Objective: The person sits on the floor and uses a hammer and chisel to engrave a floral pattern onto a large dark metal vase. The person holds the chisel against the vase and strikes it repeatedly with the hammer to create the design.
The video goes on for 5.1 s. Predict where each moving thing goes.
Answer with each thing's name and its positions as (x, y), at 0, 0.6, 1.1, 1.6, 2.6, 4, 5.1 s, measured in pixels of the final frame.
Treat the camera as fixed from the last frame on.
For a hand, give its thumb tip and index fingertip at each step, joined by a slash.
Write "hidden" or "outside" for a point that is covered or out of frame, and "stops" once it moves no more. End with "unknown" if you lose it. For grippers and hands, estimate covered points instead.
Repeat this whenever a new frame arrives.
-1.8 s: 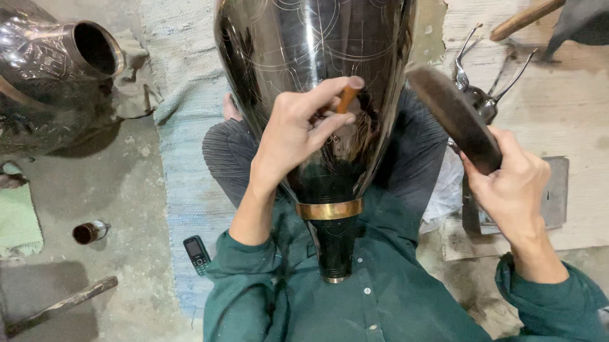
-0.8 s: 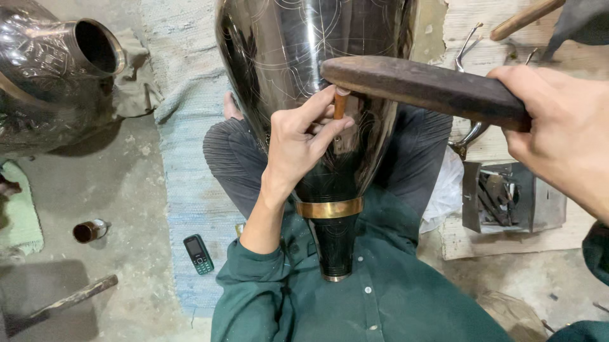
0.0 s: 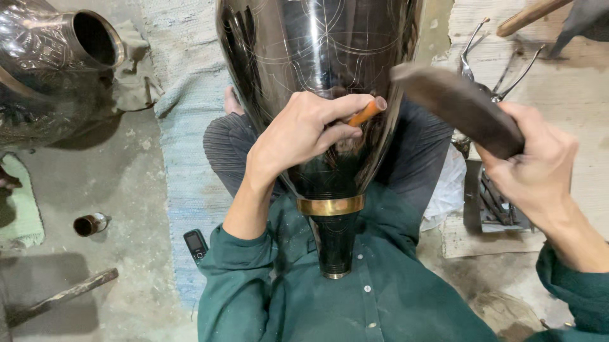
orange-handled chisel: (365, 113) (337, 114) (323, 119) (327, 123) (333, 135) (320, 121) (358, 115)
dark wooden mallet stick: (464, 114) (426, 90) (399, 82) (400, 75) (397, 107) (407, 85) (442, 105)
left hand: (359, 134)/(375, 101) (351, 123)/(342, 86) (339, 122)/(328, 98) (340, 126)/(333, 100) (339, 144)/(334, 134) (334, 124)/(316, 107) (359, 132)/(361, 95)
right hand: (478, 136)/(497, 108) (487, 107)/(481, 71) (473, 94)/(450, 55) (467, 97)/(448, 62) (470, 113)/(445, 80) (486, 107)/(470, 63) (495, 132)/(487, 97)

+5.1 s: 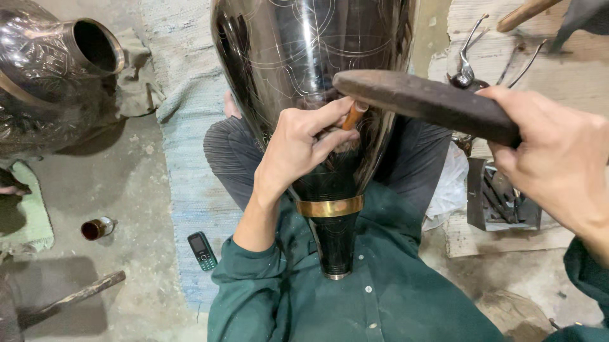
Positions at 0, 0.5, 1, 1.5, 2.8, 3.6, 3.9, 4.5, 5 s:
orange-handled chisel: (353, 117) (351, 118) (356, 124) (356, 125) (287, 112) (319, 111) (330, 110) (375, 101) (392, 119)
dark wooden mallet stick: (440, 105) (440, 105) (447, 95) (494, 70) (449, 104) (400, 102) (429, 85) (508, 101) (447, 150)
left hand: (355, 134)/(356, 97) (355, 135)/(356, 98) (355, 143)/(360, 109) (354, 144)/(361, 110) (309, 113)/(291, 96) (328, 118)/(303, 107) (344, 111)/(328, 99) (368, 123)/(386, 84) (381, 130)/(412, 104)
right hand: (494, 132)/(486, 96) (488, 127)/(481, 95) (471, 129)/(481, 87) (471, 118)/(493, 97) (481, 145)/(488, 108) (508, 91)/(493, 62) (519, 84)/(495, 46) (485, 143)/(507, 125) (443, 176)/(459, 155)

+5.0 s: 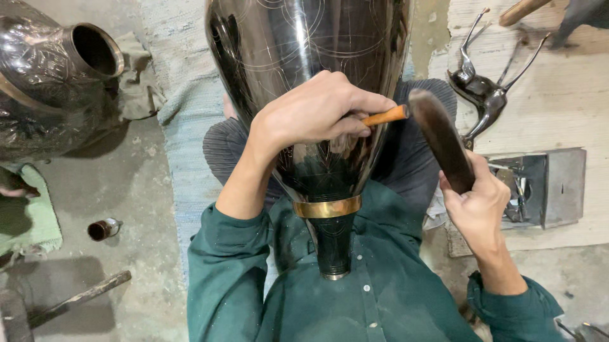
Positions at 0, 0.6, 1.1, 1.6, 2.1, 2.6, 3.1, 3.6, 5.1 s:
orange-handled chisel: (383, 117) (378, 109) (338, 94) (351, 95) (363, 95) (388, 113) (388, 120) (385, 117) (362, 97)
dark wooden mallet stick: (447, 147) (492, 130) (480, 57) (366, 117) (437, 110) (504, 134) (446, 143) (447, 148) (511, 61)
left hand: (373, 129)/(404, 102) (380, 125)/(408, 92) (346, 111)/(340, 75) (321, 125)/(307, 120) (359, 120)/(372, 79) (369, 127)/(403, 101) (370, 131)/(401, 112) (368, 127)/(388, 116) (362, 120)/(367, 81)
right hand: (444, 174)/(460, 152) (461, 153)/(484, 144) (493, 111)/(502, 67) (492, 98)/(448, 69) (444, 143)/(462, 122) (437, 162)/(458, 151) (441, 170)/(459, 156) (446, 174)/(464, 155) (499, 108)/(523, 72)

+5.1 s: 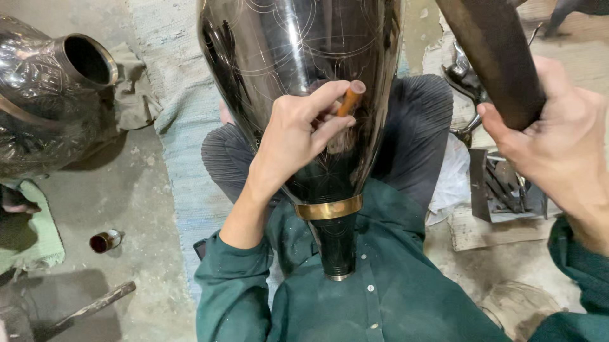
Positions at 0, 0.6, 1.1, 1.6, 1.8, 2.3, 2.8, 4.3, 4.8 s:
orange-handled chisel: (349, 100) (334, 107) (333, 105) (329, 102) (342, 98) (366, 102) (386, 125) (358, 105) (371, 113)
dark wooden mallet stick: (495, 57) (411, 79) (423, 87) (453, 49) (467, 49) (523, 88) (519, 151) (450, 95) (456, 126)
left hand: (351, 122)/(353, 84) (343, 122)/(332, 97) (343, 119)/(334, 92) (341, 115)/(329, 86) (348, 117)/(343, 83) (361, 126)/(378, 80) (386, 136)/(429, 106) (361, 127)/(363, 85) (367, 133)/(378, 89)
right hand: (487, 104)/(508, 67) (475, 99)/(461, 56) (484, 110)/(471, 70) (479, 93)/(484, 50) (487, 93)/(489, 51) (485, 131)/(513, 106) (460, 172)/(483, 160) (505, 135)/(497, 94) (473, 150)/(488, 129)

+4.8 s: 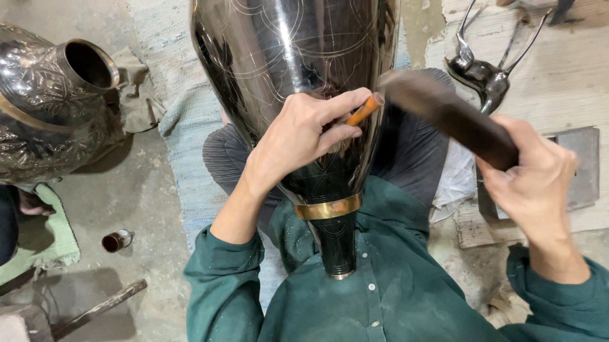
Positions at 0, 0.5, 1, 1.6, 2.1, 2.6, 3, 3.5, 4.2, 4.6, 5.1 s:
orange-handled chisel: (364, 111) (381, 138) (384, 125) (384, 139) (365, 119) (319, 119) (334, 103) (342, 107) (349, 108) (351, 113) (362, 119)
dark wooden mallet stick: (457, 122) (460, 164) (431, 162) (473, 174) (436, 126) (412, 99) (429, 87) (433, 95) (428, 122) (489, 97) (470, 134)
left hand: (361, 132)/(370, 86) (366, 151)/(396, 123) (372, 140)/(403, 112) (367, 154)/(404, 129) (361, 134)/(378, 96) (332, 129)/(320, 104) (343, 122)/(338, 87) (351, 124)/(348, 83) (351, 130)/(355, 89) (356, 132)/(361, 92) (357, 140)/(372, 100)
right hand: (475, 146)/(490, 125) (439, 177)/(461, 163) (420, 186)/(438, 168) (427, 179)/(442, 180) (461, 146)/(474, 129) (462, 119)/(466, 86) (479, 111)/(470, 74) (492, 114)/(479, 83) (438, 153)/(453, 126) (462, 142)/(487, 121) (466, 164)/(484, 139)

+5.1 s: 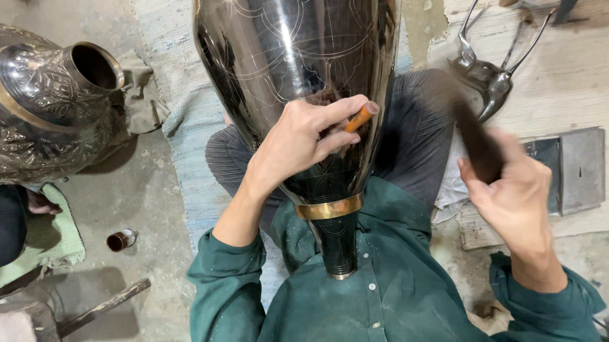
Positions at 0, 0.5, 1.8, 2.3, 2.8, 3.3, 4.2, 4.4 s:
orange-handled chisel: (360, 119) (376, 137) (380, 147) (359, 125) (320, 124) (341, 108) (346, 113) (351, 122)
dark wooden mallet stick: (470, 133) (436, 161) (449, 176) (482, 116) (431, 83) (423, 104) (438, 123) (428, 133)
left hand: (355, 140)/(369, 100) (363, 151)/(392, 120) (363, 161)/(393, 138) (353, 142)/(369, 109) (330, 133)/(319, 112) (348, 128)/(348, 89) (350, 130)/(355, 91) (352, 141)/(363, 104)
right hand: (466, 163)/(484, 137) (442, 187)/(459, 170) (432, 182)/(461, 171) (454, 144)/(483, 133) (482, 134)/(469, 89) (467, 131)/(460, 100) (477, 156)/(474, 125) (449, 165)/(456, 132)

